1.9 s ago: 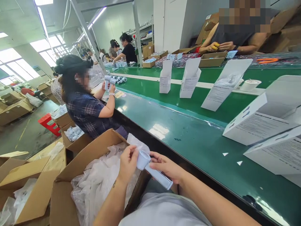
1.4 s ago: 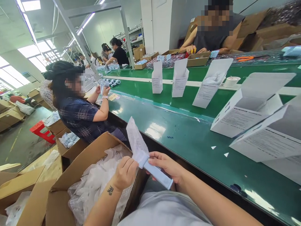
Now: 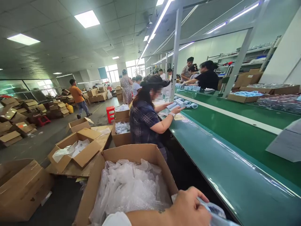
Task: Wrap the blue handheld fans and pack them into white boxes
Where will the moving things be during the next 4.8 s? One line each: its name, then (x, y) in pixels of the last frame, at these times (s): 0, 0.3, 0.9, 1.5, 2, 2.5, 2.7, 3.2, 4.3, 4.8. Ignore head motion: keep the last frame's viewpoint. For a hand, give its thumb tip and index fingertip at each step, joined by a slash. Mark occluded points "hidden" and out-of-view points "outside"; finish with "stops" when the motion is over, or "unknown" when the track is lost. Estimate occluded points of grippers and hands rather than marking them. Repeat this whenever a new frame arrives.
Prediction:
light blue handheld fan: (217, 215) (227, 205) outside outside hidden hidden hidden hidden hidden hidden
bubble wrap pouch: (212, 210) (227, 205) outside outside hidden hidden hidden hidden hidden hidden
white product box: (287, 143) (287, 143) (287, 143) (287, 143) (287, 143) outside outside (295, 121) (285, 131) (285, 131)
left hand: (208, 215)/(210, 205) (203, 183)/(208, 176) outside outside outside outside outside (280, 130)/(285, 128) unknown

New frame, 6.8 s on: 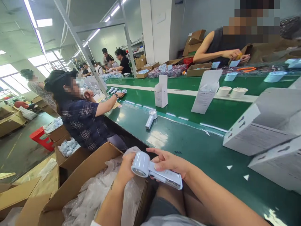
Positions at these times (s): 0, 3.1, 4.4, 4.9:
light blue handheld fan: (154, 170) (182, 119) hidden hidden
white product box: (161, 93) (161, 93) (175, 98) (178, 92)
right hand: (156, 167)/(145, 151) (176, 103)/(176, 111) (178, 94)/(183, 85) (178, 92)/(184, 79)

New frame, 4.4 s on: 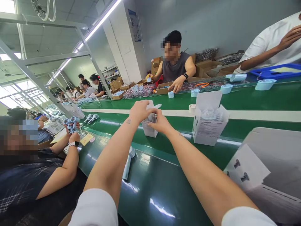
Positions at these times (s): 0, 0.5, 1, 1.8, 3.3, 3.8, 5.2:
light blue handheld fan: (128, 162) (128, 158) (90, 225) outside outside outside hidden
white product box: (150, 124) (152, 117) (162, 114) stops
left hand: (152, 108)/(148, 107) (129, 171)/(126, 170) outside outside outside outside unknown
right hand: (149, 124)/(151, 113) (149, 121)/(152, 106) (88, 219)/(100, 195) outside outside outside outside/(271, 186)

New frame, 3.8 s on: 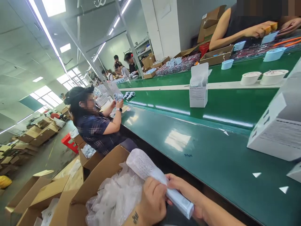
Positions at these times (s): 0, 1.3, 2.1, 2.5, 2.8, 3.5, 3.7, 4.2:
light blue handheld fan: (169, 190) hidden (166, 118) (192, 106) (184, 107) (199, 116) (196, 122) hidden
bubble wrap pouch: (145, 166) hidden (162, 118) (186, 105) (179, 107) (195, 114) (192, 120) hidden
white product box: (277, 129) (277, 129) (205, 133) (206, 134) (198, 134) (192, 134) (193, 136) (190, 133)
right hand: (166, 186)/(163, 179) (274, 114)/(270, 97) (229, 143)/(207, 121) (219, 135)/(205, 117) (207, 134)/(193, 116) (192, 135)/(196, 117) (190, 137)/(193, 116) (190, 136)/(191, 116)

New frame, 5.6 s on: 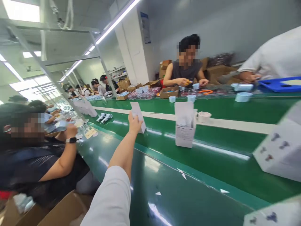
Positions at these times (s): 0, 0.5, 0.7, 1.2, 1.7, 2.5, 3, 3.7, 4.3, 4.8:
light blue handheld fan: hidden hidden hidden (125, 175) (125, 175) (125, 175) (127, 173) outside outside outside
white product box: (138, 118) (147, 117) stops
left hand: (142, 121)/(139, 119) (93, 202)/(98, 200) outside outside outside outside outside outside outside outside

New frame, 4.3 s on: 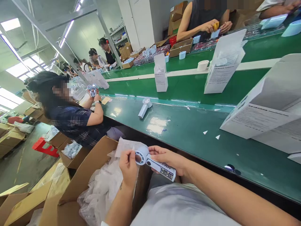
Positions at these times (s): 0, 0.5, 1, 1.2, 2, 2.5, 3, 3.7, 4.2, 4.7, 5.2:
light blue handheld fan: (154, 163) (158, 169) (162, 166) (166, 168) (197, 142) (168, 102) (211, 96) hidden hidden hidden hidden
bubble wrap pouch: (128, 149) (137, 151) (142, 156) (159, 158) (198, 142) (166, 102) (207, 95) hidden hidden hidden hidden
white product box: (261, 107) (261, 107) (261, 107) (261, 107) (261, 107) (208, 115) (197, 120) (208, 120) (178, 108) (152, 73) (155, 72)
left hand: (132, 153)/(135, 154) (148, 163)/(152, 164) (154, 155)/(155, 158) (156, 153)/(153, 157) (189, 132)/(179, 126) (148, 89)/(147, 91) (187, 87)/(180, 91) (215, 96)/(210, 92) (195, 115)/(167, 102) (151, 68)/(143, 70) (152, 76)/(143, 74)
right hand: (150, 157)/(147, 151) (154, 159)/(155, 158) unknown

